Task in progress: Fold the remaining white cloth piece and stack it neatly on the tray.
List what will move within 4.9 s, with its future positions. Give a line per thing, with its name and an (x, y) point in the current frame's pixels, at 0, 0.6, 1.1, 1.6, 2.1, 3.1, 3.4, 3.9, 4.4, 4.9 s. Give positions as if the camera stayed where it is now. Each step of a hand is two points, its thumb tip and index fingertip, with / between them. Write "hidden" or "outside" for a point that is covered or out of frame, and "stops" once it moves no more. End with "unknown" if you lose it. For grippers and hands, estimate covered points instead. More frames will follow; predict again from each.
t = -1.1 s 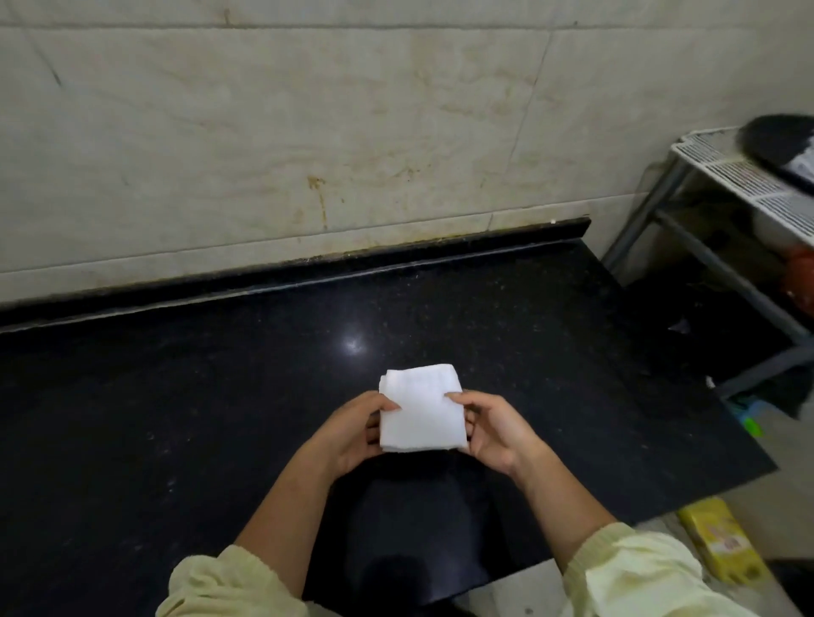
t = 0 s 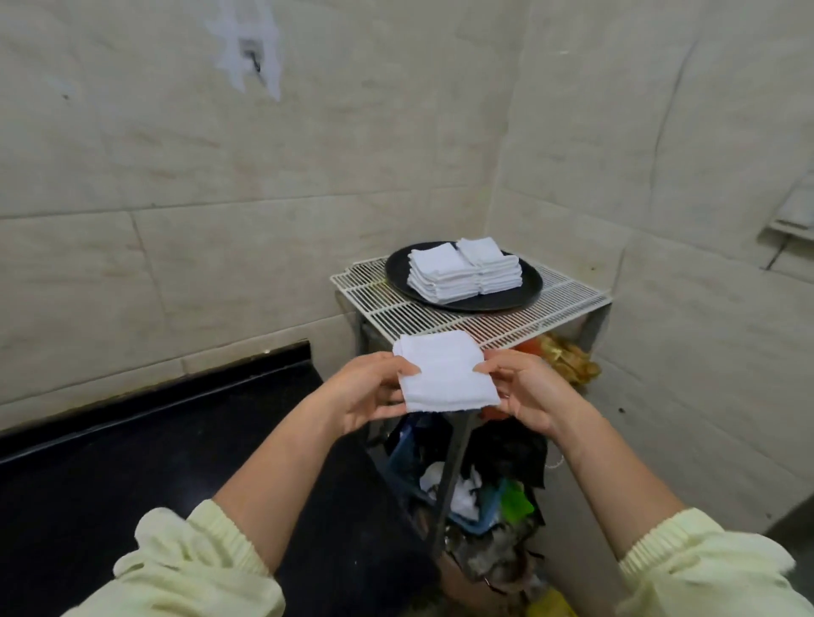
folded white cloth: (444, 371) (479, 264) (457, 236) (454, 247) (449, 251) (447, 253) (448, 254) (453, 246) stops
left hand: (419, 370)/(420, 361) (461, 267)/(460, 261) (441, 242)/(437, 238) (441, 257)/(435, 254) (430, 250)/(428, 254) (441, 247)/(425, 262) (428, 242)/(430, 259) (434, 235)/(435, 242) (438, 240)/(435, 255) (446, 256)/(427, 234)
right hand: (476, 371)/(467, 359) (500, 264)/(493, 259) (473, 238)/(475, 232) (469, 256)/(469, 247) (464, 234)/(464, 245) (451, 238)/(452, 249) (457, 225)/(461, 243) (464, 256)/(457, 266) (469, 256)/(459, 263) (462, 254)/(444, 239)

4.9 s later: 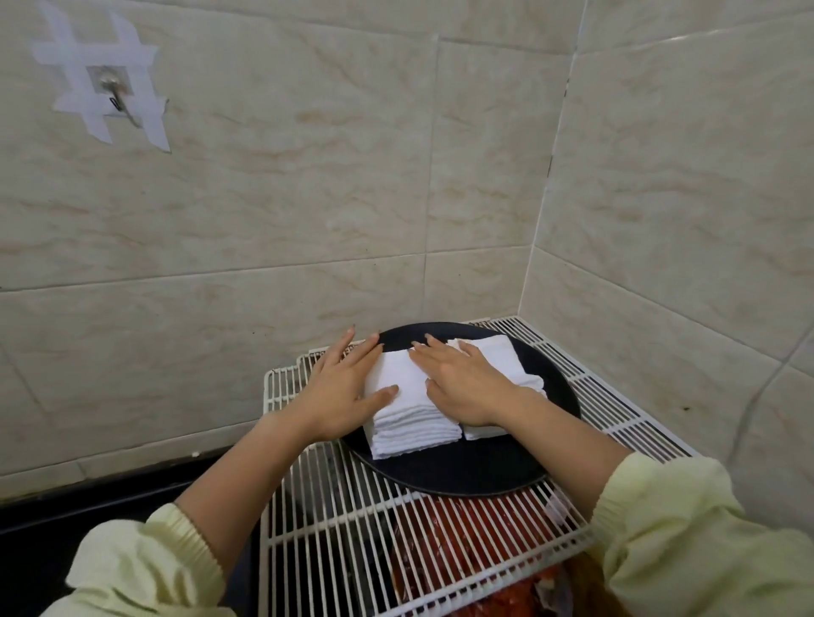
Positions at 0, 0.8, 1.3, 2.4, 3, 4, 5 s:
left hand: (396, 383)/(381, 338) (491, 299)/(457, 332) (492, 330)/(474, 352) (495, 380)/(473, 343) (498, 346)/(478, 323) (516, 360)/(525, 371) (470, 345)/(471, 333)
right hand: (431, 376)/(411, 346) (514, 343)/(499, 352) (517, 341)/(492, 354) (508, 362)/(498, 340) (547, 362)/(542, 379) (546, 387)/(548, 394) (522, 352)/(513, 337)

